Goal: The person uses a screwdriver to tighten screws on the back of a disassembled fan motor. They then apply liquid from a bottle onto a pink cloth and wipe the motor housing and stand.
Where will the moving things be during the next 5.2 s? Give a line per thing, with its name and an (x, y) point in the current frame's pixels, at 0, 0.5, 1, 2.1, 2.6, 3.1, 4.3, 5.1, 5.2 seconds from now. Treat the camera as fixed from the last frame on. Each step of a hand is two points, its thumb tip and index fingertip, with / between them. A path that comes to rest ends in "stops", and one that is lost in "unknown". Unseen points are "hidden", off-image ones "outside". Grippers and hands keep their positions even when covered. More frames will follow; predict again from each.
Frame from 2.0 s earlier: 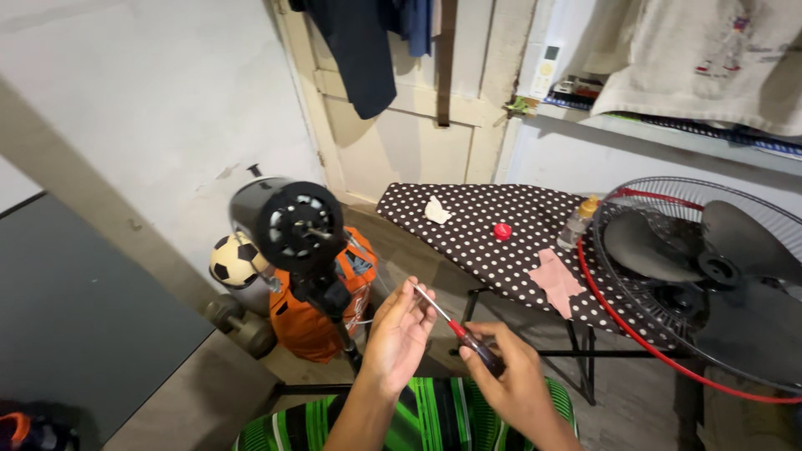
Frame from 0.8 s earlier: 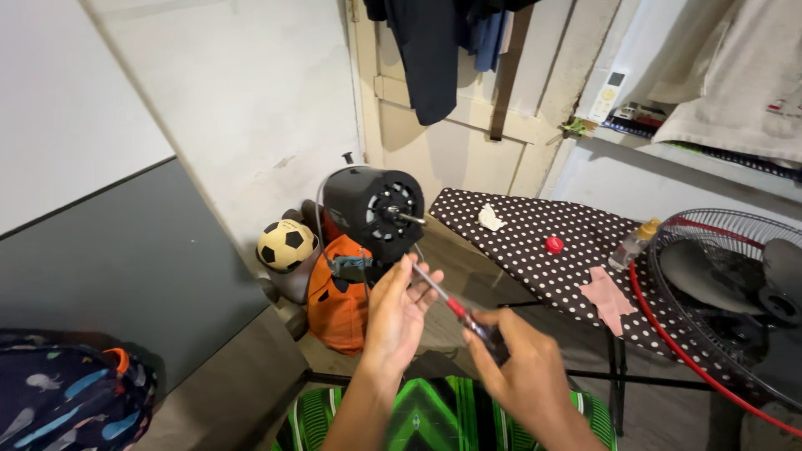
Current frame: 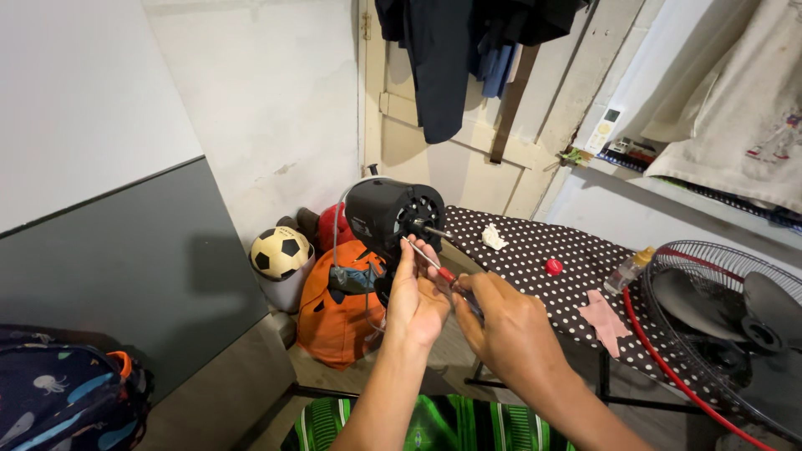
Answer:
red and dark handled screwdriver: (449, 277) (440, 264) (435, 257) (460, 250) (473, 248) (488, 240) (497, 238) (497, 239) (497, 245)
black fan motor on stand: (393, 218) (393, 218) (396, 219) (395, 222) (402, 224) (418, 216) stops
small silver screw: (410, 242) (404, 239) (400, 232) (412, 236) (423, 238) (436, 230) (445, 227) stops
left hand: (401, 244)/(410, 240) (402, 246)/(409, 236) (367, 230)/(371, 217) (381, 235)/(363, 218) (392, 237)/(368, 220) (400, 226)/(383, 206) (413, 229)/(385, 212) stops
right hand: (458, 302)/(467, 287) (464, 293)/(457, 276) (463, 288)/(454, 269) (475, 266)/(496, 260) (481, 262)/(499, 241) (500, 254)/(516, 244) (508, 257)/(520, 245) (505, 255)/(519, 246) (499, 255)/(515, 257)

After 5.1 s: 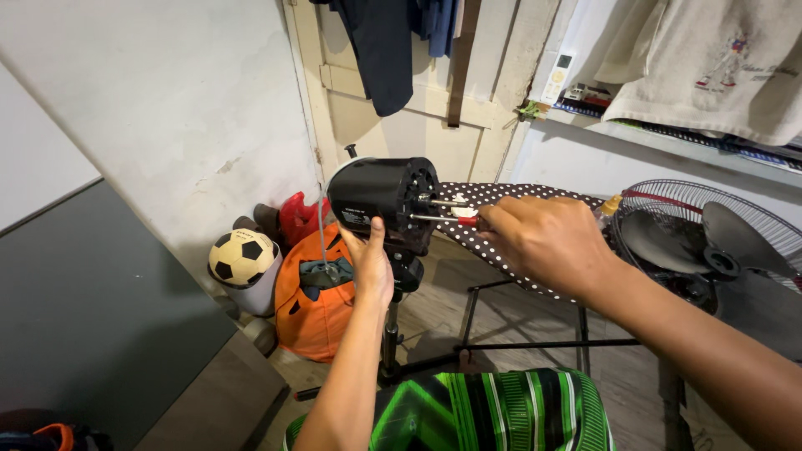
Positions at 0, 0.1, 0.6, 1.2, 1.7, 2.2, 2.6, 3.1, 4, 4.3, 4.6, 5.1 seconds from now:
red and dark handled screwdriver: (469, 220) (469, 226) (467, 229) (468, 230) (469, 225) (463, 228) (463, 232) (459, 219) (458, 220) (462, 219) (460, 222) (498, 200)
left hand: (377, 221)/(344, 201) (378, 221)/(344, 200) (377, 221)/(344, 201) (377, 223)/(343, 202) (379, 223)/(345, 202) (377, 223)/(346, 200) (374, 221)/(348, 200) (347, 195)/(350, 180) (346, 196)/(340, 176) (352, 195)/(338, 174) (348, 194)/(346, 176) (336, 195)/(358, 180)
right hand: (480, 238)/(493, 224) (473, 237)/(490, 236) (476, 244)/(492, 222) (471, 245)/(488, 226) (478, 244)/(491, 227) (491, 237)/(478, 219) (478, 253)/(481, 220) (476, 241)/(472, 222) (469, 238)/(479, 220) (469, 234)/(476, 222) (469, 233)/(475, 215) (512, 216)/(506, 195)

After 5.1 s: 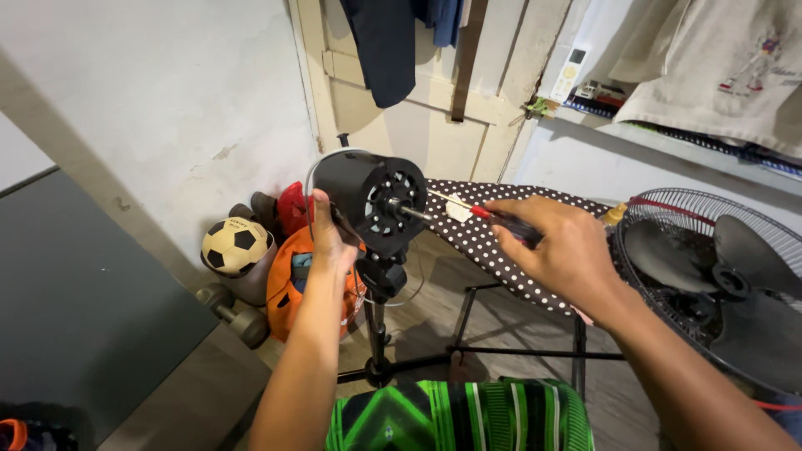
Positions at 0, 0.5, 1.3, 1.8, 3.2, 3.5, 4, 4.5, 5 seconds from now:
red and dark handled screwdriver: (482, 213) (468, 214) (472, 212) (471, 204) (457, 200) (455, 198) (449, 194) stops
right hand: (497, 232)/(492, 208) (484, 231)/(478, 207) (488, 232)/(480, 210) (483, 220)/(496, 214) (470, 219)/(472, 198) (467, 216)/(470, 203) (478, 211)/(477, 200) (456, 209)/(473, 191) (473, 208)/(474, 196)

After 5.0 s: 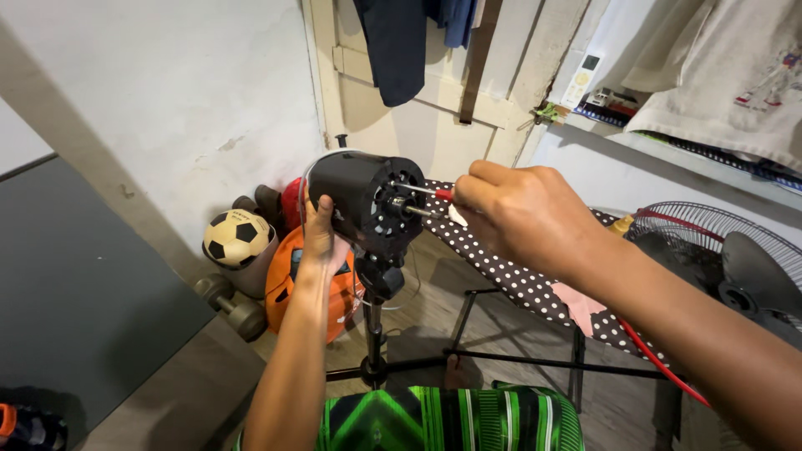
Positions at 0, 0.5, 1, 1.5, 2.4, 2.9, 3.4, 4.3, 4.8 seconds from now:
red and dark handled screwdriver: (445, 194) (452, 197) (462, 255) (446, 253) (454, 253) (458, 252) (453, 256) (541, 246) (556, 248)
left hand: (325, 199)/(337, 175) (324, 199)/(330, 173) (311, 194)/(350, 175) (315, 197)/(332, 179) (322, 201)/(325, 180) (327, 204)/(327, 178) (322, 202)/(325, 177) (301, 217)/(350, 187) (355, 239)/(349, 211)
right hand: (468, 213)/(469, 201) (467, 217)/(469, 191) (470, 274)/(470, 250) (474, 274)/(453, 250) (460, 269)/(478, 259) (458, 261)/(475, 258) (456, 270)/(457, 253) (550, 252)/(542, 248) (546, 264)/(563, 255)

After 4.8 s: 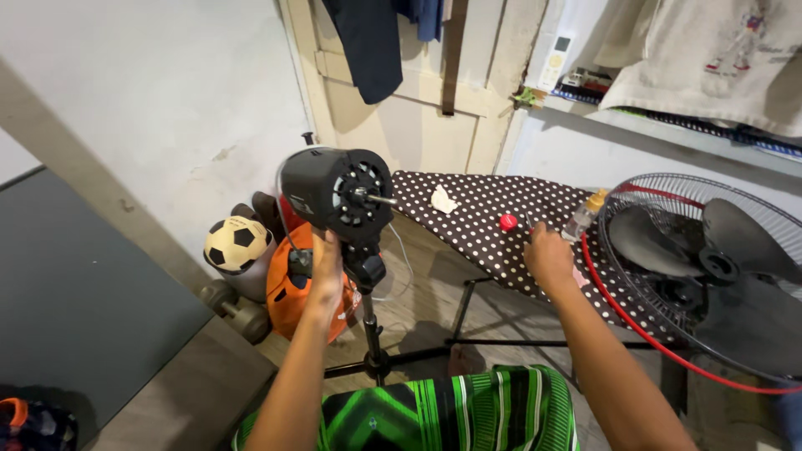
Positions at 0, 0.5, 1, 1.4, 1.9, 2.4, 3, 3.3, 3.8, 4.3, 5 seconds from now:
black fan motor on stand: (338, 193) (319, 188) (308, 194) (316, 195) (316, 196) (316, 195) (317, 196) (320, 196) (319, 197) (319, 198) (327, 202)
left hand: (328, 229)/(325, 204) (330, 230)/(315, 208) (326, 232)/(307, 206) (329, 233)/(308, 207) (328, 234)/(309, 209) (328, 234)/(306, 210) (328, 236)/(311, 211) (329, 236)/(313, 210) (325, 237)/(307, 211) stops
right hand: (525, 244)/(541, 234) (390, 213)/(411, 194) (391, 204)/(400, 201) (394, 210)/(399, 208) (372, 202)/(397, 216) (374, 208)/(405, 204) (375, 214)/(395, 202) (377, 207)/(407, 212) (374, 210)/(400, 212) (368, 204)/(400, 213) (400, 192)/(433, 212)

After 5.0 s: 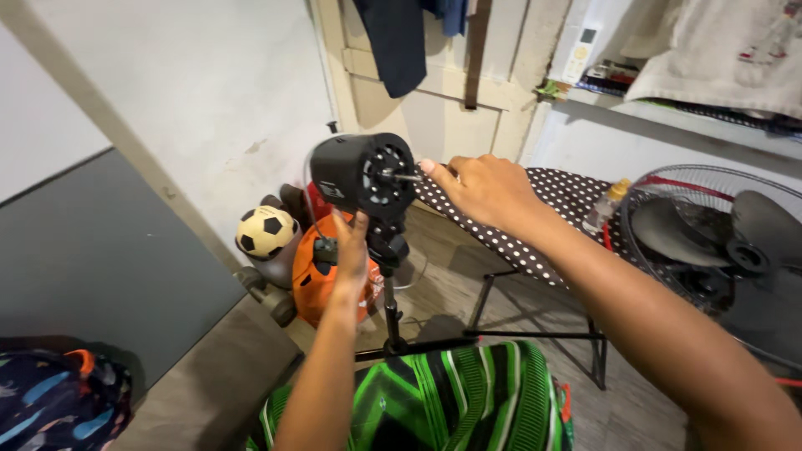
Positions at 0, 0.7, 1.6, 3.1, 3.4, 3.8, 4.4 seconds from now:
black fan motor on stand: (363, 175) (411, 168) (474, 170) stops
left hand: (360, 214)/(339, 195) (424, 248)/(395, 220) (425, 276)/(390, 254) (583, 284)/(575, 258) (585, 288)/(582, 271) (631, 273)/(623, 264) (661, 269)/(654, 271)
right hand: (429, 168)/(460, 189) (608, 272)/(618, 265) (753, 259)/(794, 230) (598, 198)/(613, 187) (599, 203)/(633, 176) (777, 329)/outside (785, 350)/(795, 351)

